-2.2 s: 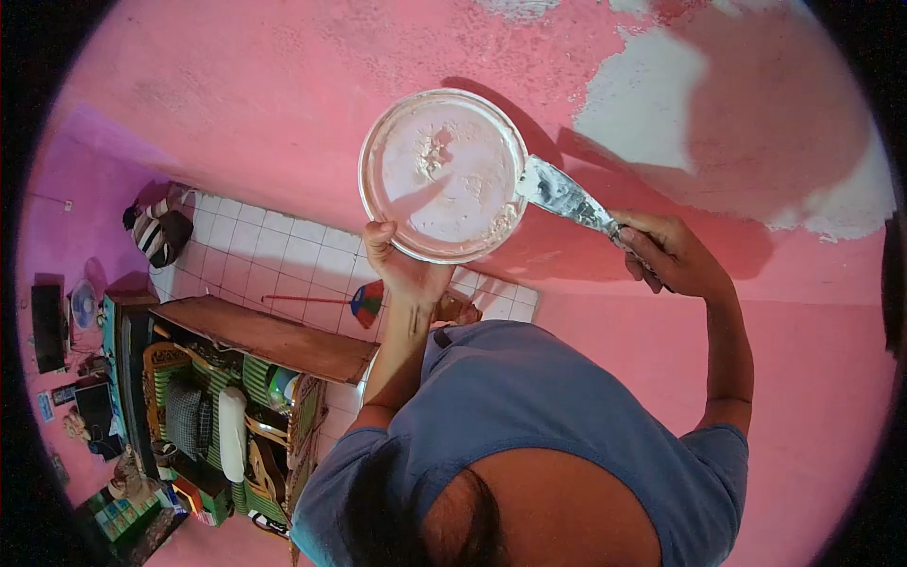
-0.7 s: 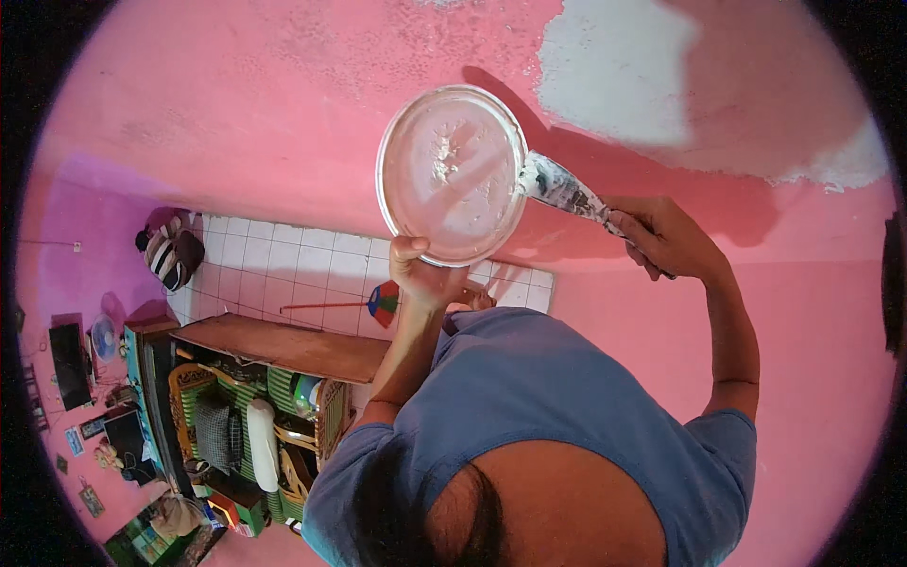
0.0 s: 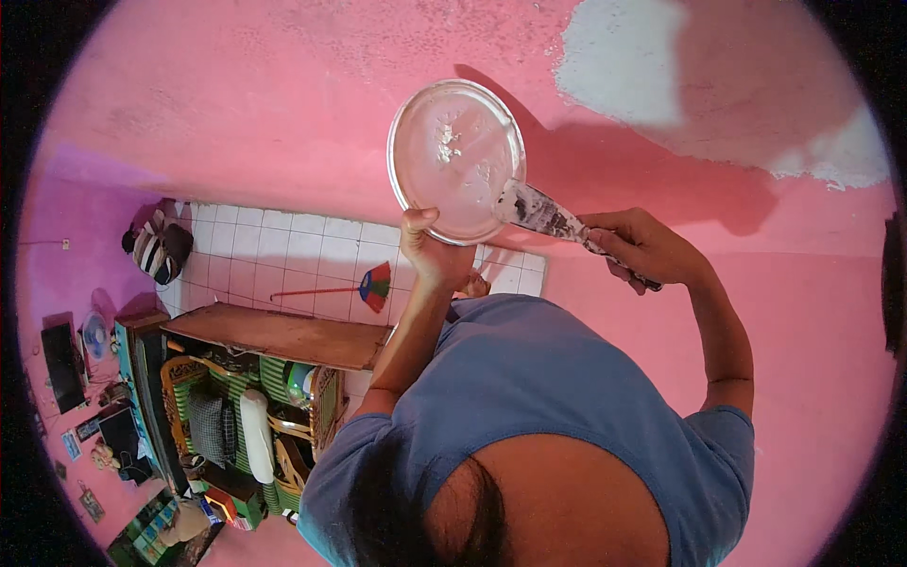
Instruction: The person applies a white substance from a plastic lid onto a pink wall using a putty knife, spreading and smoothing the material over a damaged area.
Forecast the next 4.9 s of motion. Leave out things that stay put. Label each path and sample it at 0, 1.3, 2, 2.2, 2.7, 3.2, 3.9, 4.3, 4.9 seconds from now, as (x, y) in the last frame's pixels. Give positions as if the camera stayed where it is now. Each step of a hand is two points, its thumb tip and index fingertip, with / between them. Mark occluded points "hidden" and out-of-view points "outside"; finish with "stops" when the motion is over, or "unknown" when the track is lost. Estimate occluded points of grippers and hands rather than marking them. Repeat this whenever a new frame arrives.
round white plastic lid: (456, 162) (377, 192) (379, 179) (379, 185) (385, 185) (390, 186) (398, 176) (402, 178) (403, 184)
metal putty knife with black handle: (571, 228) (538, 21) (510, 26) (537, 18) (510, 24) (507, 21) outside outside (516, 8)
left hand: (423, 207)/(436, 163) (315, 225)/(340, 182) (310, 211)/(336, 173) (314, 211)/(340, 174) (320, 210)/(345, 173) (322, 209)/(352, 173) (330, 196)/(364, 164) (332, 198)/(361, 163) (335, 203)/(369, 169)
right hand: (595, 233)/(570, 225) (526, 52)/(517, 34) (500, 53)/(487, 41) (517, 49)/(509, 31) (496, 54)/(491, 35) (494, 45)/(484, 31) (512, 19)/(504, 4) (534, 5)/outside (500, 30)/(499, 17)

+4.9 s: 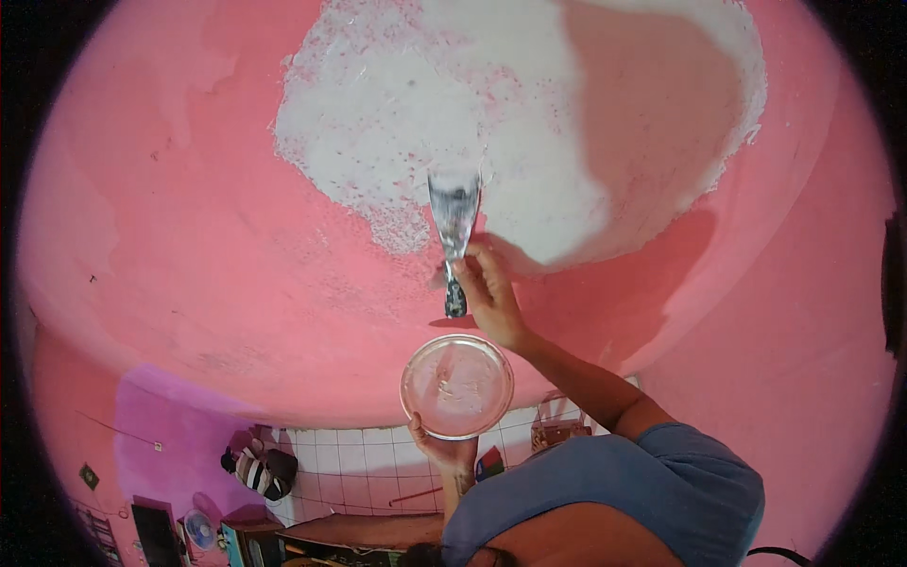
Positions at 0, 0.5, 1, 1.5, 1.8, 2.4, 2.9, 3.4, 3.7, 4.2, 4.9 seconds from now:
round white plastic lid: (456, 387) (430, 392) stops
metal putty knife with black handle: (455, 242) (460, 228) (466, 197) (473, 229) (454, 286) (467, 239) (470, 275) (467, 239) (467, 285) (471, 263) (467, 275)
left hand: (413, 416)/(430, 384) (391, 423)/(400, 389) (398, 417)/(410, 385) (397, 417)/(409, 389) (396, 423)/(407, 396) (394, 422)/(407, 390) (397, 420)/(410, 384) stops
right hand: (454, 266)/(450, 255) (458, 252)/(454, 246) (462, 227)/(456, 217) (467, 257)/(460, 248) (454, 304)/(447, 299) (463, 277)/(458, 257) (475, 296)/(469, 288) (466, 262)/(460, 255) (470, 305)/(468, 301) (473, 281)/(468, 277) (470, 290)/(462, 284)

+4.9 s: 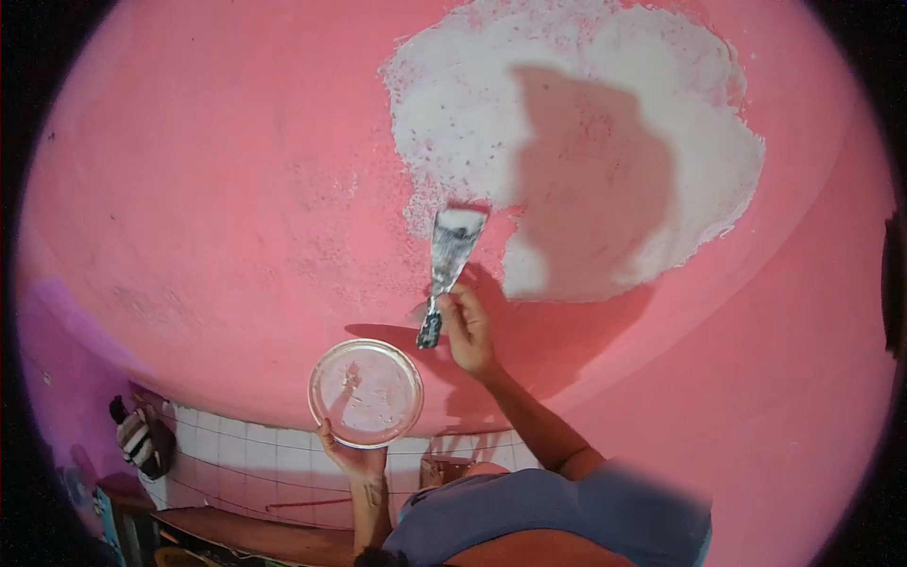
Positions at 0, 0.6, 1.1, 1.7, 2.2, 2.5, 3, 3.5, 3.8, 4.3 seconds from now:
round white plastic lid: (366, 393) (362, 392) (359, 391) (356, 392) (350, 395) (352, 393) (387, 380) (410, 384) (411, 385) (442, 404)
metal putty knife with black handle: (444, 278) (413, 257) (411, 249) (425, 247) (424, 279) (457, 246) (465, 357) (504, 389) (499, 386) (492, 384)
left hand: (323, 422)/(343, 387) (320, 420)/(337, 384) (317, 419)/(334, 385) (313, 421)/(329, 386) (310, 424)/(325, 389) (312, 422)/(327, 387) (340, 405)/(359, 373) (351, 401)/(373, 373) (350, 402)/(375, 374) (377, 397)/(409, 386)
right hand: (443, 294)/(435, 286) (410, 282)/(405, 275) (404, 272)/(398, 264) (412, 271)/(411, 257) (417, 298)/(415, 283) (451, 261)/(448, 253) (472, 374)/(459, 361) (514, 383)/(503, 369) (518, 399)/(504, 380) (515, 390)/(492, 376)

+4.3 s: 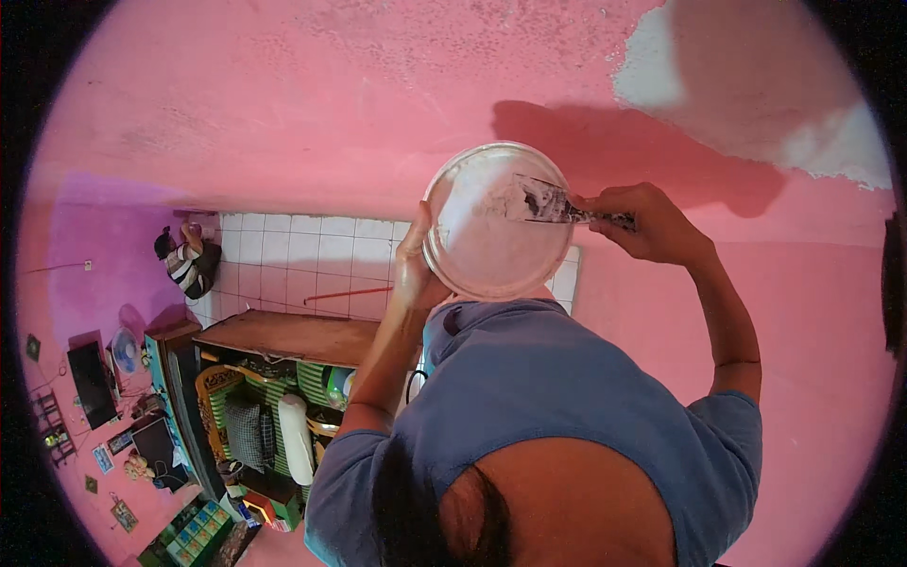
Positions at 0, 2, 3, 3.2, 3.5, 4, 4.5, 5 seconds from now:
round white plastic lid: (497, 221) (504, 213) (504, 218) (488, 198) (491, 185) (487, 142) (487, 139) (492, 133)
metal putty knife with black handle: (570, 211) (564, 218) (542, 216) (544, 215) (604, 209) outside outside outside
left hand: (413, 202)/(459, 189) (427, 181)/(474, 175) (432, 211)/(468, 193) (411, 204)/(448, 177) (388, 195)/(429, 149) (379, 158)/(425, 102) (382, 154)/(425, 101) (389, 145)/(433, 95)
right hand: (596, 229)/(572, 200) (588, 231)/(564, 209) (572, 234)/(555, 199) (562, 245)/(546, 199) (635, 251)/(589, 179) (644, 16)/outside outside outside

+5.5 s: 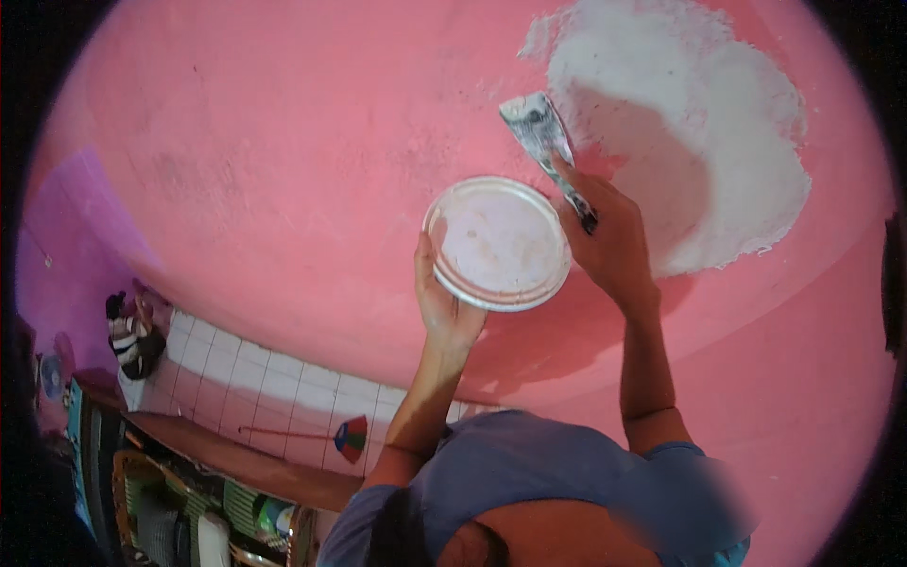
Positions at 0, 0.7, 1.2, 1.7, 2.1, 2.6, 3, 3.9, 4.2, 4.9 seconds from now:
round white plastic lid: (497, 244) (495, 249) (494, 253) (493, 251) (497, 253) (500, 246) (501, 246) (494, 276) (487, 278) (488, 283)
metal putty knife with black handle: (554, 160) (568, 110) (561, 90) (556, 153) (563, 88) (566, 133) (566, 160) (544, 298) (558, 306) (573, 315)
right hand: (571, 206)/(567, 155) (581, 152)/(566, 112) (566, 132)/(553, 92) (566, 185)/(550, 149) (572, 134)/(555, 95) (568, 166)/(555, 130) (574, 196)/(563, 159) (564, 315)/(555, 297) (577, 318)/(561, 309) (589, 311)/(571, 304)

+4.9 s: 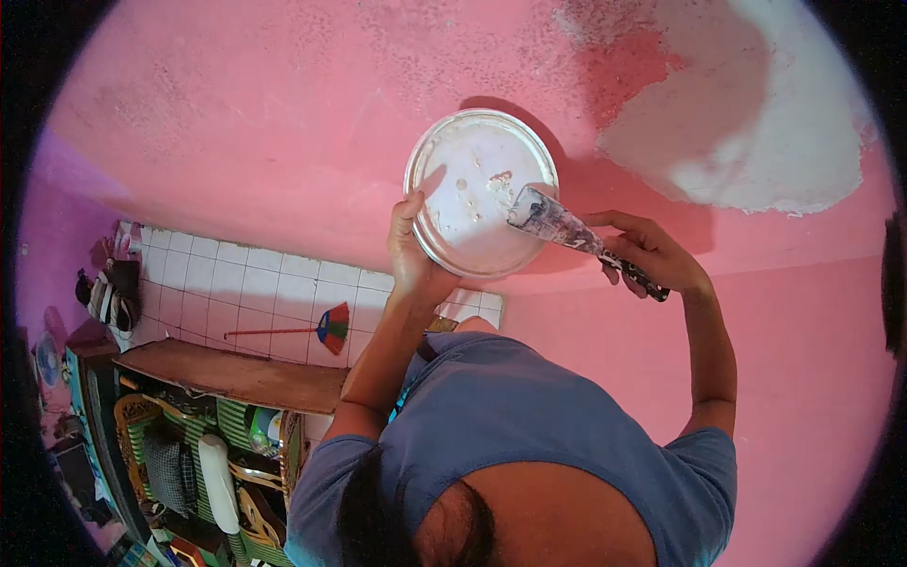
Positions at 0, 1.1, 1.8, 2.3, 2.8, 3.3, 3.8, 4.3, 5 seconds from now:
round white plastic lid: (482, 193) (494, 209) (493, 171) (481, 161) (498, 155) (517, 149) (513, 127) (507, 101) (490, 112)
metal putty knife with black handle: (585, 241) (521, 239) (574, 218) (615, 201) (612, 218) (635, 134) (657, 5) (621, 16) outside
left hand: (406, 185)/(446, 161) (415, 186)/(470, 173) (383, 147)/(435, 114) (394, 143)/(444, 118) unknown
right hand: (606, 241)/(583, 225) (547, 258)/(534, 213) (608, 211)/(581, 218) (640, 200)/(614, 198) (638, 215)/(612, 211) (660, 172)/(651, 137) (687, 54)/(681, 22) (624, 56)/(639, 26) (609, 24)/(632, 3)

